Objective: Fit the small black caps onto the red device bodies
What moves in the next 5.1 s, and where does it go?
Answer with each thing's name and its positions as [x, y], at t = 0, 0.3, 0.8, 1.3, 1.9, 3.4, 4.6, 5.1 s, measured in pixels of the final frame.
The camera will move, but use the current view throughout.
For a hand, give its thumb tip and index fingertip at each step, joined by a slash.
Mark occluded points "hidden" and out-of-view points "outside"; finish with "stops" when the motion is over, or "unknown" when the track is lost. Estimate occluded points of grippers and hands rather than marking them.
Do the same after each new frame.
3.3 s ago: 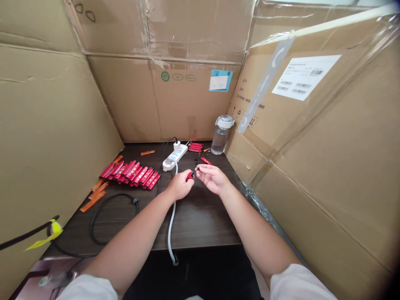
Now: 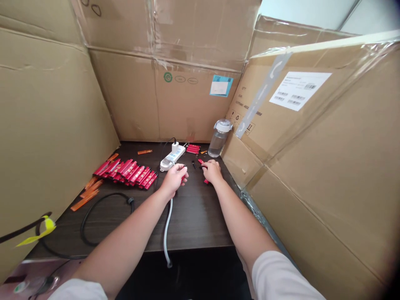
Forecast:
red device body: [183, 178] [183, 177] [185, 177] [186, 178] [188, 177] [191, 173] hidden [187, 180]
small black cap: hidden [205, 162] [194, 168] [193, 168] [193, 170] [193, 168] hidden hidden
left hand: [189, 167]/[186, 170] [189, 167]/[186, 170] [192, 170]/[189, 169] [192, 171]/[190, 169] [195, 172]/[193, 170] [194, 172]/[196, 168] unknown
right hand: [203, 167]/[201, 166] [205, 164]/[202, 162] [198, 172]/[194, 169] [195, 170]/[193, 169] [196, 169]/[195, 170] [194, 171]/[192, 168] unknown

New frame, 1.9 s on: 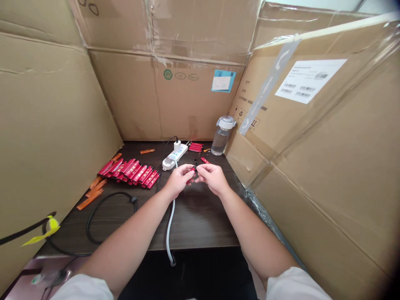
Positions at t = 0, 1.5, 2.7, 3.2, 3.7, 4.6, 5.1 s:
red device body: [190, 176] [193, 172] hidden [189, 179] [195, 185] [191, 179] [192, 179]

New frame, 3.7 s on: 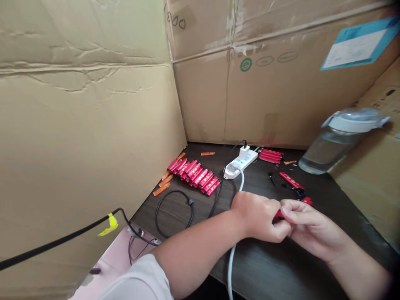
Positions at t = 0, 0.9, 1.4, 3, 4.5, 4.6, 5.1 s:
red device body: [279, 216] [273, 205] [273, 204] hidden hidden hidden hidden
red device body: [306, 201] [306, 201] [306, 201] hidden [302, 208] [288, 200] [258, 191]
left hand: [290, 223]/[278, 215] [279, 210]/[265, 212] [276, 209]/[265, 209] unknown
right hand: [281, 211]/[290, 218] [283, 201]/[282, 207] [279, 199]/[283, 209] [302, 182]/[289, 189] [294, 204]/[298, 200] [286, 196]/[288, 193] [302, 200]/[293, 192]

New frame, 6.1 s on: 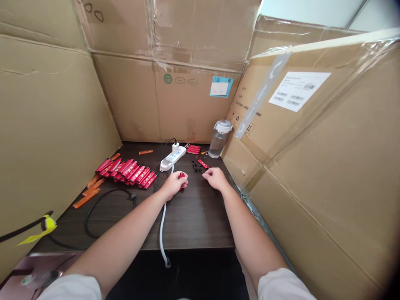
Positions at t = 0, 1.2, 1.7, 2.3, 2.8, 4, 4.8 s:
right hand: [203, 175]/[204, 177] [189, 180]/[188, 180] [189, 179]/[190, 178] [188, 180]/[188, 179] [187, 183]/[187, 181] [192, 173]/[192, 174] [194, 173]/[192, 176]

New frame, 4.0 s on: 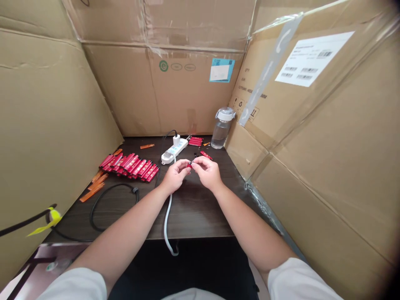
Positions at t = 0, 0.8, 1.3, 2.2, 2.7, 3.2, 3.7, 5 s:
right hand: [192, 164]/[193, 165] [194, 164]/[193, 167] [194, 163]/[194, 166] [192, 163]/[193, 165] [193, 163]/[193, 166] [193, 164]/[194, 167] [193, 164]/[192, 166] [194, 154]/[190, 153]

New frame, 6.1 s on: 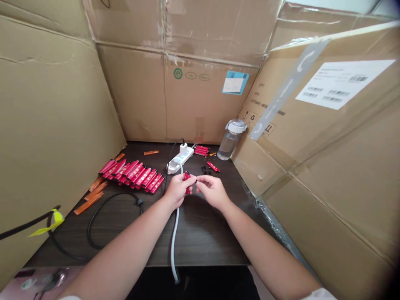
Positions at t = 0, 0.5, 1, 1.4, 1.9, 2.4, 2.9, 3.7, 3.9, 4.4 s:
left hand: [197, 177]/[194, 178] [199, 178]/[197, 179] [196, 179]/[195, 178] [193, 177]/[193, 177] [194, 178]/[193, 179] [200, 179]/[196, 182] [201, 181]/[196, 182] [198, 184]/[194, 189] [197, 184]/[193, 190] [196, 177]/[189, 186]
right hand: [196, 183]/[193, 180] [201, 179]/[200, 178] [204, 180]/[203, 179] [216, 171]/[215, 172] [203, 174]/[203, 172] [195, 185]/[197, 182] [194, 185]/[197, 183] [198, 181]/[195, 177] [197, 181]/[194, 178] [209, 170]/[203, 174]

